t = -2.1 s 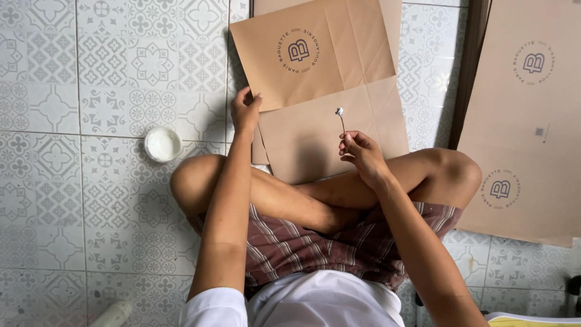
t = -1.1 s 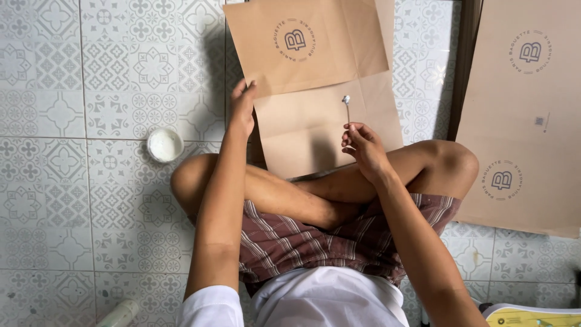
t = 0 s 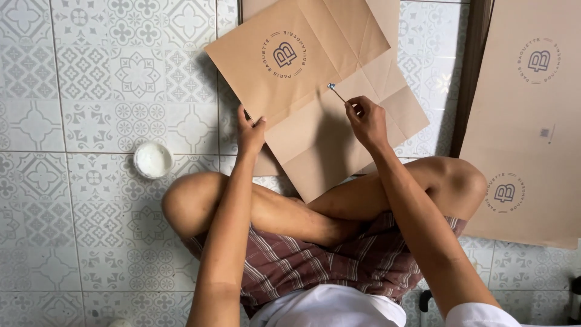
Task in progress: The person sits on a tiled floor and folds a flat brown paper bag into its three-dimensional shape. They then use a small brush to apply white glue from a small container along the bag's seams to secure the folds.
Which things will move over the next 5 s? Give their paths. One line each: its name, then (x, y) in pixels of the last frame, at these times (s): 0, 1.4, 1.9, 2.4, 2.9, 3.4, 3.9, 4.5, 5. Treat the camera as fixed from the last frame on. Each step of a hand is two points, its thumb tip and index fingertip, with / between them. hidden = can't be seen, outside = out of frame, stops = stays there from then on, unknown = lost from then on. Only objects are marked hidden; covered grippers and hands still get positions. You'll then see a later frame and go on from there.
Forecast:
brown paper bag with logo: (325, 90) (333, 88) (335, 85) (336, 86) stops
small glue brush: (342, 98) (340, 100) (328, 108) (317, 118) (315, 118) (318, 116) (306, 124) (302, 125) (300, 130)
left hand: (261, 119)/(241, 107) (270, 116)/(240, 93) (274, 113)/(239, 90) (276, 112)/(250, 95) (276, 113)/(252, 95) (274, 108)/(255, 98) stops
right hand: (347, 105)/(348, 104) (345, 105)/(345, 105) (334, 115)/(334, 115) (323, 126)/(325, 125) (321, 129)/(322, 126) (324, 124)/(325, 123) (314, 134)/(315, 130) (311, 134)/(312, 131) (308, 139)/(310, 135)

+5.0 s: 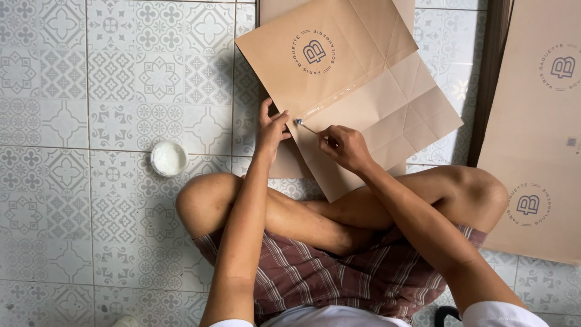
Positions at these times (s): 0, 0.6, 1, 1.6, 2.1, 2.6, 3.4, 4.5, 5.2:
brown paper bag with logo: (354, 87) (354, 88) (354, 87) (353, 86) (343, 92) (340, 98) (344, 97) (349, 93) (354, 87)
small glue brush: (312, 131) (314, 131) (313, 130) (313, 131) (331, 112) (346, 109) (342, 110) (352, 106) (317, 126)
left hand: (287, 112)/(270, 99) (288, 112)/(270, 100) (288, 112)/(269, 101) (289, 112)/(271, 100) (272, 109)/(259, 94) (268, 112)/(255, 96) (276, 111)/(263, 95) (280, 110)/(268, 98) (285, 109)/(269, 97)
right hand: (320, 140)/(322, 136) (321, 141)/(324, 134) (319, 142)/(320, 136) (321, 139)/(322, 138) (337, 120)/(338, 118) (350, 118)/(351, 114) (347, 121)/(347, 115) (355, 115)/(355, 114) (324, 134)/(323, 132)

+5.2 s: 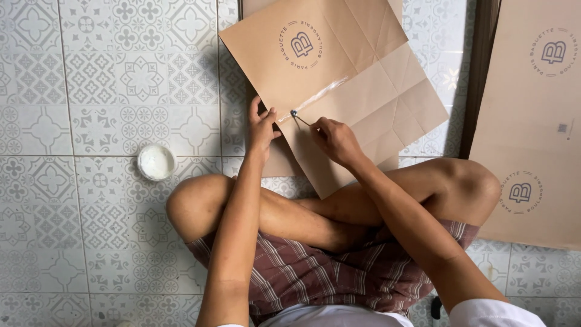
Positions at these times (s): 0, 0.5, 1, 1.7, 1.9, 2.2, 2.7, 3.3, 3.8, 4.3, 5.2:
brown paper bag with logo: (343, 83) (344, 82) (346, 82) (344, 80) (346, 80) (344, 81) (342, 82) (340, 82) (339, 82) (335, 84) (325, 89)
small glue brush: (307, 124) (309, 121) (300, 130) (304, 126) (302, 127) (310, 123) (303, 129) (307, 123) (324, 108) (336, 97) (353, 85)
left hand: (273, 108)/(257, 96) (276, 109)/(259, 98) (280, 113)/(278, 101) (275, 109)/(273, 103) (276, 109)/(275, 103) (276, 110)/(275, 105) (273, 112)/(273, 106) (270, 112)/(269, 106) (269, 110)/(268, 104) (266, 112)/(266, 107) (253, 108)/(252, 101)
right hand: (314, 133)/(314, 130) (314, 133)/(315, 129) (307, 138)/(309, 137) (311, 134)/(312, 133) (310, 135)/(311, 132) (315, 135)/(317, 131) (310, 140)/(309, 135) (316, 134)/(314, 130) (331, 117)/(329, 114) (342, 103)/(341, 102) (361, 91)/(359, 93)

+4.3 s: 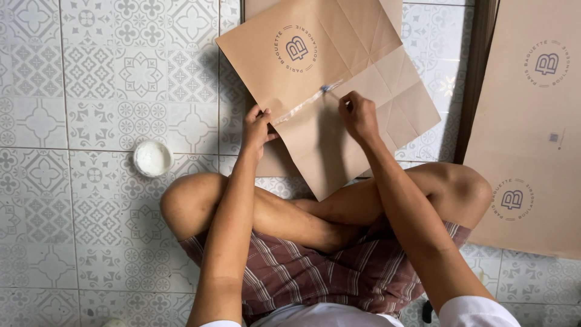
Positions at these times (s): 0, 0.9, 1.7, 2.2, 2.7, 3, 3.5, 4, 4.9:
brown paper bag with logo: (337, 85) (327, 90) (318, 113) (321, 111) (323, 111) (326, 110) stops
small glue brush: (338, 98) (355, 87) (365, 107) (366, 107) (351, 113) (354, 112) (346, 113) (330, 121) (356, 110)
left hand: (266, 111)/(267, 106) (254, 106)/(253, 100) (246, 123)/(241, 115) (245, 108)/(237, 105) (247, 108)/(239, 105) (249, 109)/(242, 105) (254, 109)/(243, 105) stops
right hand: (343, 104)/(342, 104) (362, 93)/(361, 95) (373, 113)/(373, 113) (373, 114)/(373, 114) (355, 123)/(356, 123) (360, 120)/(360, 123) (351, 122)/(353, 124) (338, 129)/(339, 133) (358, 120)/(358, 119)

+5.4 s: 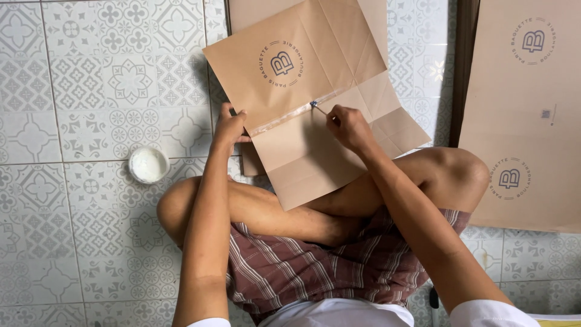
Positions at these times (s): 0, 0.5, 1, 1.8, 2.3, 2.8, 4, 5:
brown paper bag with logo: (320, 103) (319, 102) (318, 90) (321, 88) stops
small glue brush: (324, 113) (361, 91) (341, 88) (308, 108) (307, 110) (322, 99) (295, 121) (281, 135)
left hand: (244, 110)/(234, 106) (243, 111)/(233, 107) (242, 105)/(232, 102) (252, 111)/(239, 102) (252, 110)/(239, 101) (251, 111)/(239, 101) (252, 113)/(236, 102) (255, 115)/(244, 106)
right hand: (330, 121)/(330, 121) (368, 99)/(369, 102) (348, 97)/(349, 99) (316, 117)/(315, 115) (312, 123)/(312, 119) (326, 109)/(327, 108) (303, 130)/(302, 129) (287, 143)/(287, 142)

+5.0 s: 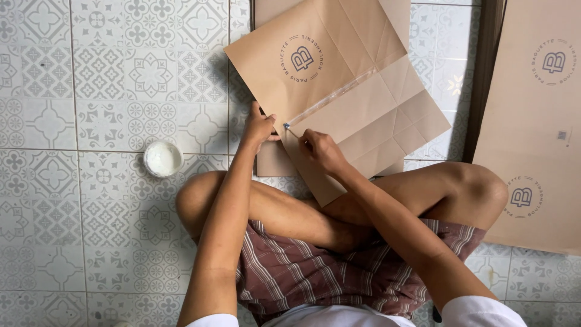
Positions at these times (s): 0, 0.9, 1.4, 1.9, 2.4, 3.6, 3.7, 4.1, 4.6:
brown paper bag with logo: (343, 93) (338, 78) stops
small glue brush: (298, 136) (310, 122) (300, 132) (306, 128) (296, 135) stops
right hand: (304, 145)/(303, 144) (316, 128)/(317, 130) (306, 141)/(309, 140) (312, 136)/(313, 137) (302, 143)/(304, 140) (308, 140)/(304, 139) (309, 139)/(304, 139) (309, 139)/(305, 138) (303, 144)/(303, 144)

